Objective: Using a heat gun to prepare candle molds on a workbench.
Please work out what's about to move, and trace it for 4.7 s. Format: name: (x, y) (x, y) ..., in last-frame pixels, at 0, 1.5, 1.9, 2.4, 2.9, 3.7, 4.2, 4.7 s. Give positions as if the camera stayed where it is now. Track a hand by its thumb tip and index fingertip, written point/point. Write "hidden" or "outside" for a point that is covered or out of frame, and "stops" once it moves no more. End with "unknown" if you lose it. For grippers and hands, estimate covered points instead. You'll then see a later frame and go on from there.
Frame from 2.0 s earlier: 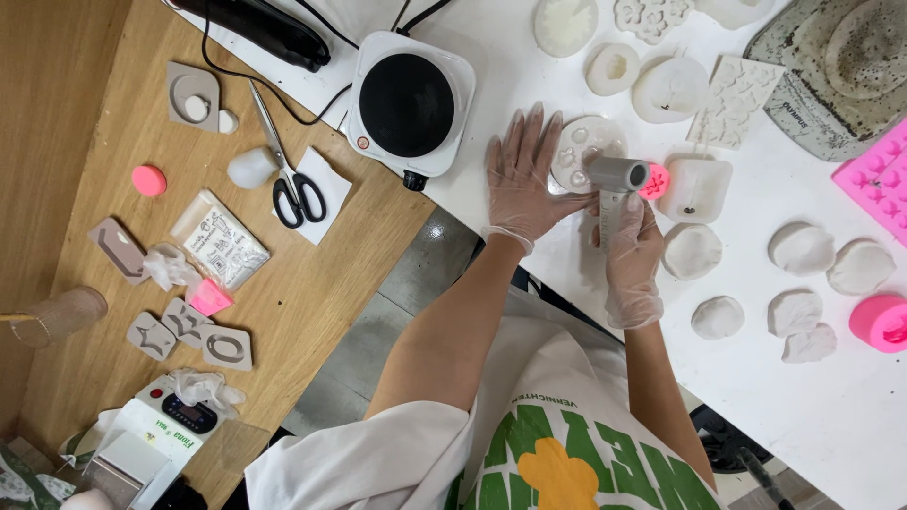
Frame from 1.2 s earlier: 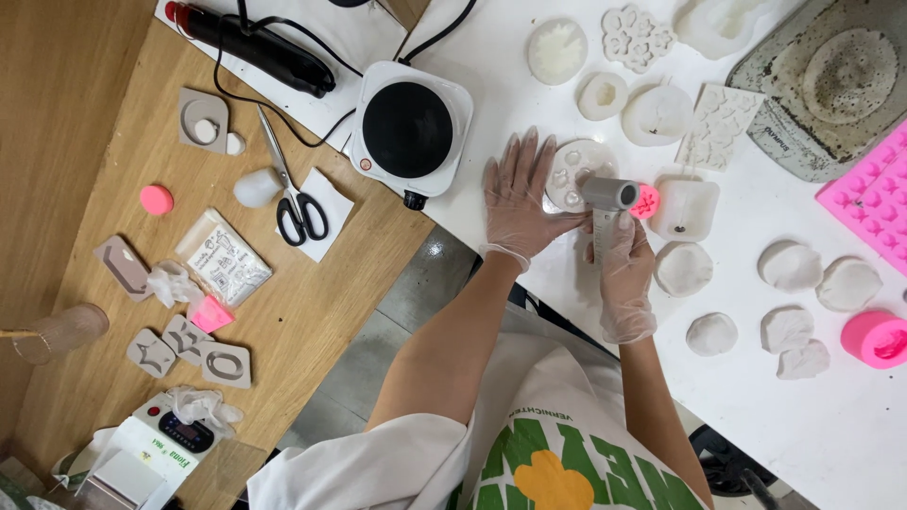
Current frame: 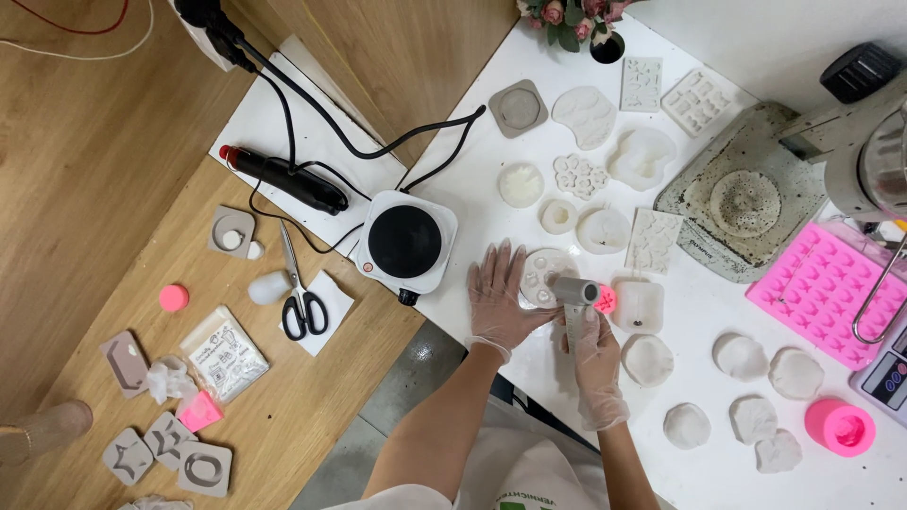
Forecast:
grey handheld heat gun: (575, 299) (568, 312) (586, 311) (590, 309) (593, 315) (586, 341) (608, 359) (606, 342)
round white multi-cavity flower mold: (548, 278) (548, 278) (548, 278) (548, 278) (542, 278) (555, 355) (572, 344) (582, 350)
left hand: (563, 315)/(523, 248) (556, 291)/(532, 226) (557, 287)/(534, 228) (564, 286)/(531, 229) (556, 299)/(535, 223) (572, 366)/(531, 314) (581, 357)/(546, 299) (565, 351)/(577, 284)
right hand: (594, 315)/(578, 315) (564, 330)/(561, 330) (578, 331)/(573, 322) (579, 328)/(576, 327) (583, 335)/(581, 331) (576, 359)/(571, 363) (600, 380)/(596, 373) (598, 364)/(598, 354)

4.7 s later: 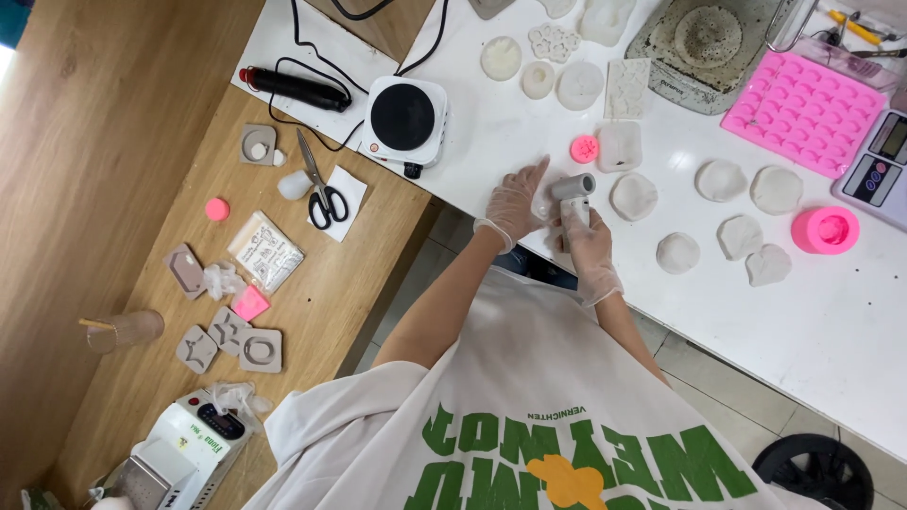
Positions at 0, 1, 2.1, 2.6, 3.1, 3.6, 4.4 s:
grey handheld heat gun: (572, 194) (565, 196) (569, 210) (565, 211) (562, 213) (561, 224) (560, 228)
round white multi-cavity flower mold: (550, 198) (545, 195) (547, 207) (546, 211) (542, 211) (540, 219) (541, 219)
left hand: (544, 224)/(544, 156) (525, 230)/(545, 170) (540, 240)/(536, 172) (549, 242)/(525, 192) (551, 245)/(523, 182) (544, 250)/(525, 190) (537, 250)/(528, 187)
right hand: (566, 211)/(569, 211) (554, 211)/(569, 210) (561, 224)/(556, 238) (557, 225)/(552, 235) (556, 229)/(552, 239) (553, 243)/(557, 251) (551, 244)/(570, 233)

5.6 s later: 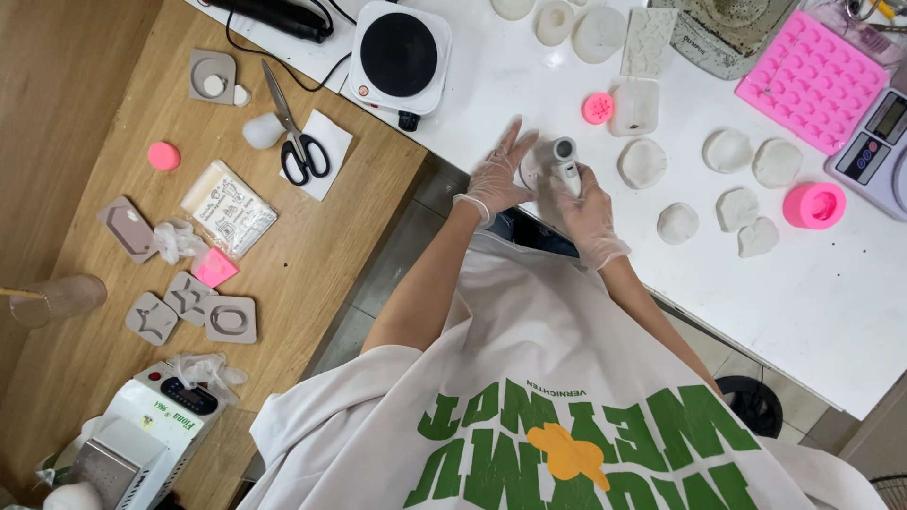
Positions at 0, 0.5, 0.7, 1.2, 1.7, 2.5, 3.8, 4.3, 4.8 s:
grey handheld heat gun: (563, 159) (597, 188) (561, 199) (598, 185) (542, 189) (556, 179) (567, 184) (595, 147) (561, 150)
right hand: (552, 180)/(568, 166) (589, 207)/(603, 186) (561, 218)/(573, 191) (593, 202)/(605, 179) (546, 209)/(552, 182) (557, 196)/(569, 176) (563, 203)/(576, 188) (585, 165)/(600, 149) (555, 168)/(567, 153)

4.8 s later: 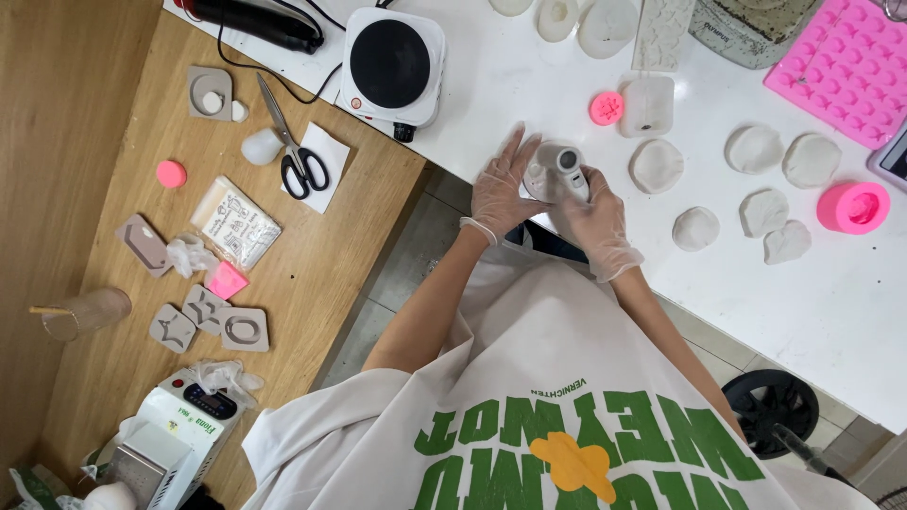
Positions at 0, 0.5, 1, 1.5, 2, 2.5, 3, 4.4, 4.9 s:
grey handheld heat gun: (565, 167) (574, 188) (568, 166) (589, 166) (578, 186) (572, 160) (592, 158) (578, 168) (616, 171)
round white multi-cavity flower mold: (550, 171) (554, 169) (550, 172) (553, 168) (554, 167) (550, 152) (549, 148) (553, 151) (561, 143)
left hand: (551, 206)/(539, 133) (549, 209)/(540, 133) (548, 207)/(535, 132) (548, 205)/(539, 133) (553, 203)/(541, 133) (553, 190)/(532, 117) (553, 186)/(527, 116) (565, 183)/(537, 121) (543, 130)/(539, 125)
right hand: (558, 187)/(573, 170) (563, 210)/(578, 196) (563, 186)/(575, 168) (579, 196)/(592, 174) (579, 215)/(590, 193) (564, 190)/(576, 170) (586, 188)/(589, 177) (570, 190)/(583, 177) (598, 195)/(598, 189)

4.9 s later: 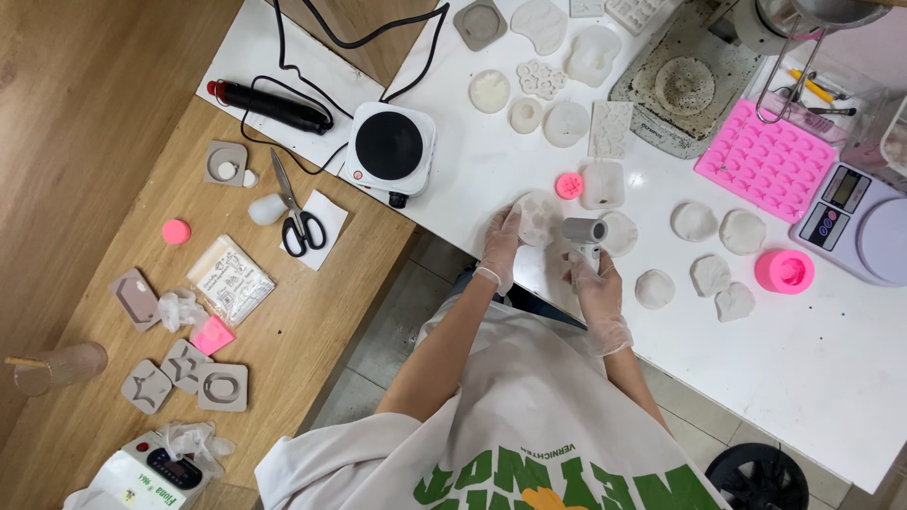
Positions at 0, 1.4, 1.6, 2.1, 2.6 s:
grey handheld heat gun: (585, 237) outside (807, 125) (885, 145) (819, 119)
round white multi-cavity flower mold: (537, 218) outside (628, 3) (635, 18) (615, 16)
left hand: (521, 207)/(517, 205) (537, 53)/outside (512, 44)/outside (507, 64)/outside (497, 66)/outside
right hand: (573, 257)/(572, 253) outside (774, 158)/(774, 141) outside/(787, 188) (731, 195)/(771, 169)

